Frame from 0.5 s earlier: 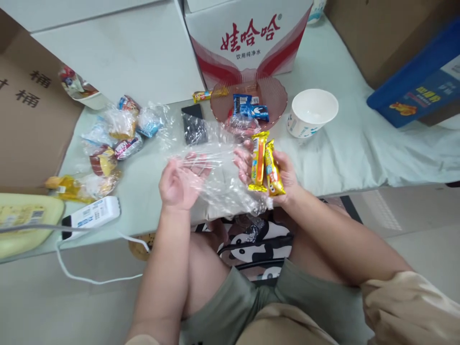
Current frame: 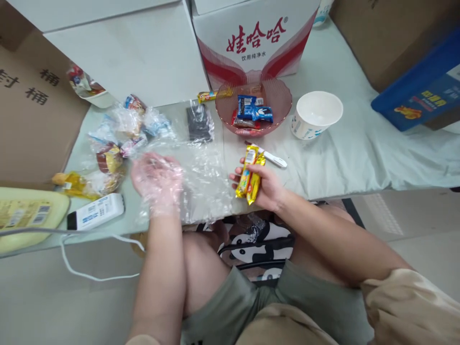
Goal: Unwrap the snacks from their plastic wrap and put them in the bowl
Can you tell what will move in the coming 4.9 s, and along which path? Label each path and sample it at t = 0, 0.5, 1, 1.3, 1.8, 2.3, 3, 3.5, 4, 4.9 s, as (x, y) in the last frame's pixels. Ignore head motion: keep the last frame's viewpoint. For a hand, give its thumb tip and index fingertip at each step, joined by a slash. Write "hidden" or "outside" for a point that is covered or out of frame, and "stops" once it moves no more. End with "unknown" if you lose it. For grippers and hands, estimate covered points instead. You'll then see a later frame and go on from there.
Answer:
pair of yellow snack bars: (251, 174) (258, 118) (255, 124) stops
clear plastic wrap sheet: (188, 177) (213, 177) (219, 173) (205, 172) (206, 176) (225, 172) (230, 179) (229, 181) (228, 181) (243, 207)
left hand: (141, 156)/(147, 168) (190, 151)/(188, 162) (202, 157)/(200, 166) (172, 154)/(187, 169) (170, 165)/(175, 176) (186, 162)/(167, 149) (203, 179)/(194, 161) (197, 171)/(192, 173) (184, 167)/(182, 172) (216, 172)/(210, 170)
right hand: (246, 166)/(242, 164) (298, 94)/(263, 112) (245, 161)/(254, 140) (257, 155)/(259, 140) (234, 159)/(240, 139) (274, 143)/(276, 126) (261, 159)/(258, 151) (265, 154)/(266, 153) (265, 153)/(268, 156) (234, 201)/(243, 194)

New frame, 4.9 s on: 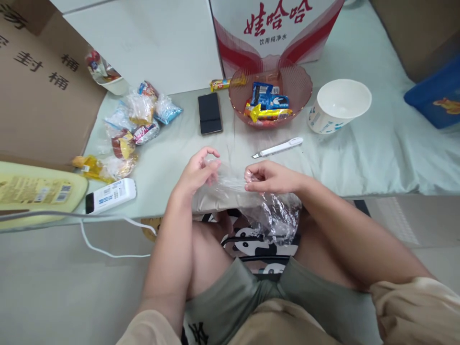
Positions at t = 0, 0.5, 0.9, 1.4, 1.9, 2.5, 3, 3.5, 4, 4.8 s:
clear plastic wrap sheet: (252, 198) (233, 171) (238, 162) (235, 176) (233, 173) (237, 174) (236, 172) (240, 162) (243, 170) (246, 157)
left hand: (225, 161)/(219, 159) (179, 138)/(212, 145) (241, 158)/(236, 157) (226, 164)/(223, 154) (222, 170)/(218, 169) (217, 165)/(228, 163) (227, 172)/(214, 144) (236, 164)/(232, 158) (218, 158)/(220, 166) (249, 163)/(244, 143)
right hand: (243, 191)/(252, 186) (254, 164)/(259, 176) (250, 149)/(257, 158) (250, 161)/(242, 144) (260, 161)/(251, 167) (250, 174)/(246, 174) (253, 165)/(253, 143) (247, 163)/(249, 162) (270, 150)/(268, 162) (245, 163)/(256, 163)

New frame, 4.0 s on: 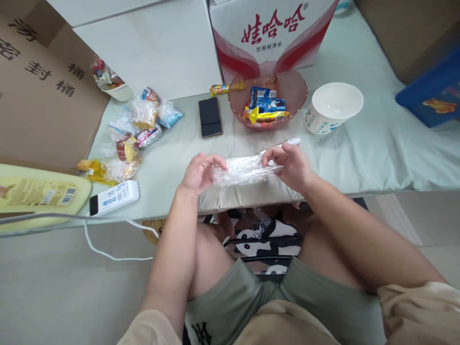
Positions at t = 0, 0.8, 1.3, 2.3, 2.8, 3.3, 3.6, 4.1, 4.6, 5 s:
clear plastic wrap sheet: (243, 170) (245, 158) (258, 151) (328, 110) stops
yellow cake packet: (144, 115) (144, 115) (144, 115) (144, 115) (144, 115) (141, 112) (174, 118) (228, 149) stops
clear plastic wrap sheet: (144, 111) (144, 111) (144, 111) (144, 111) (144, 111) (138, 108) (173, 111) (227, 146) stops
white utility knife: (287, 144) (287, 144) (287, 144) (287, 144) (287, 144) (287, 144) (287, 144) (287, 144) (262, 149) (268, 143)
left hand: (219, 158)/(221, 166) (248, 162)/(243, 144) (239, 156)/(237, 134) (226, 146)/(233, 146) (238, 158)/(239, 161) (236, 163)/(227, 169) (234, 166)/(235, 169) (214, 147)/(229, 151) (227, 157)/(220, 139) (234, 157)/(215, 134)
right hand: (268, 150)/(266, 161) (245, 163)/(255, 162) (266, 157)/(272, 156) unknown

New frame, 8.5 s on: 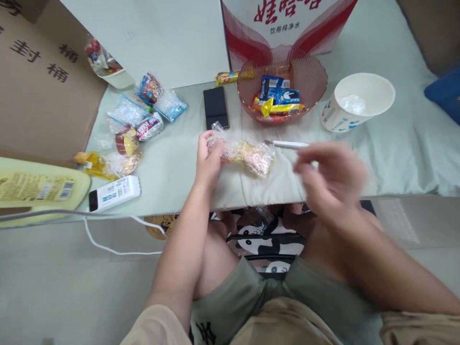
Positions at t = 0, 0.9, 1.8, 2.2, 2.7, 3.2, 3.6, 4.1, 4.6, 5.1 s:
yellow cake packet: (255, 158) (259, 157) (256, 161) (306, 126) (320, 64) (301, 62) stops
clear plastic wrap sheet: (243, 153) (245, 153) (254, 165) (253, 166) (258, 167) (241, 164) (242, 162) (249, 158) (253, 156) (246, 156)
left hand: (223, 140)/(217, 132) (230, 156)/(221, 158) (217, 162)/(216, 144) (219, 161)/(219, 145) (218, 162)/(221, 148) (216, 149)/(207, 139) (205, 147)/(205, 148) (218, 160)/(210, 152) (230, 168)/(222, 155) (220, 166)/(212, 159)

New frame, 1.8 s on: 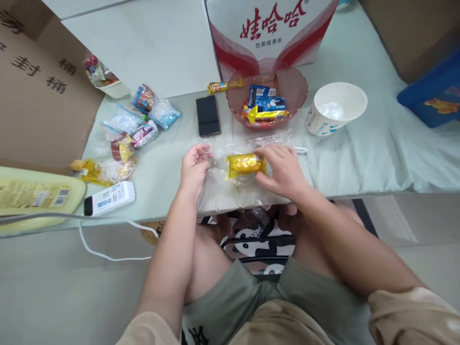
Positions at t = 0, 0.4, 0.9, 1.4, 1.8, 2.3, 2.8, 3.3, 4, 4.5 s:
yellow cake packet: (246, 165) (291, 131) (298, 76) (281, 75) stops
clear plastic wrap sheet: (243, 169) (243, 170) (248, 170) (231, 168) (231, 166) (238, 162) (241, 160) (235, 160) (236, 164) (243, 171)
left hand: (209, 167)/(207, 150) (210, 166)/(210, 151) (210, 167)/(212, 154) (207, 155)/(199, 145) (196, 153)/(196, 154) (208, 165)/(201, 158) (221, 172)/(213, 160) (210, 170)/(204, 164) (194, 157)/(191, 162) (209, 162)/(205, 170)
right hand: (260, 172)/(253, 157) (294, 141)/(283, 143) (301, 121)/(293, 116) (248, 206)/(238, 170) (259, 160)/(263, 166) (270, 147)/(273, 154) (278, 149)/(278, 155) (274, 138)/(276, 154) (281, 143)/(280, 157) (283, 154)/(283, 159)

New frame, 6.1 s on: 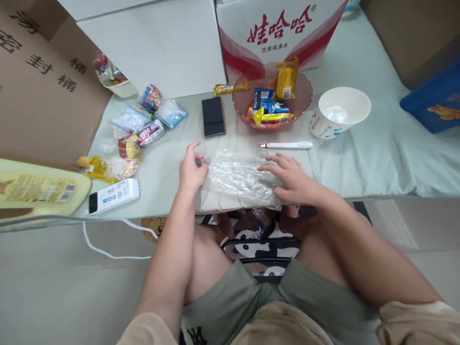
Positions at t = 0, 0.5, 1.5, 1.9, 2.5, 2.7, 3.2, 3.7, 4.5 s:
clear plastic wrap sheet: (241, 178) (245, 174) (247, 175) (246, 169) (247, 168) (247, 166) (247, 167) (254, 159) (250, 162)
left hand: (205, 166)/(201, 143) (210, 154)/(206, 142) (220, 160)/(226, 164) (233, 163)/(223, 156) (236, 166)/(237, 158) (240, 170)/(239, 165) (218, 156)/(222, 158) (224, 156)/(217, 151) (245, 159)/(246, 161)
right hand: (276, 182)/(260, 166) (261, 170)/(261, 170) (265, 163)/(259, 146) (268, 152)/(260, 150) (254, 157)/(259, 162) (257, 155)/(257, 158) (275, 150)/(266, 156) (263, 161)/(270, 139) (255, 159)/(263, 153)

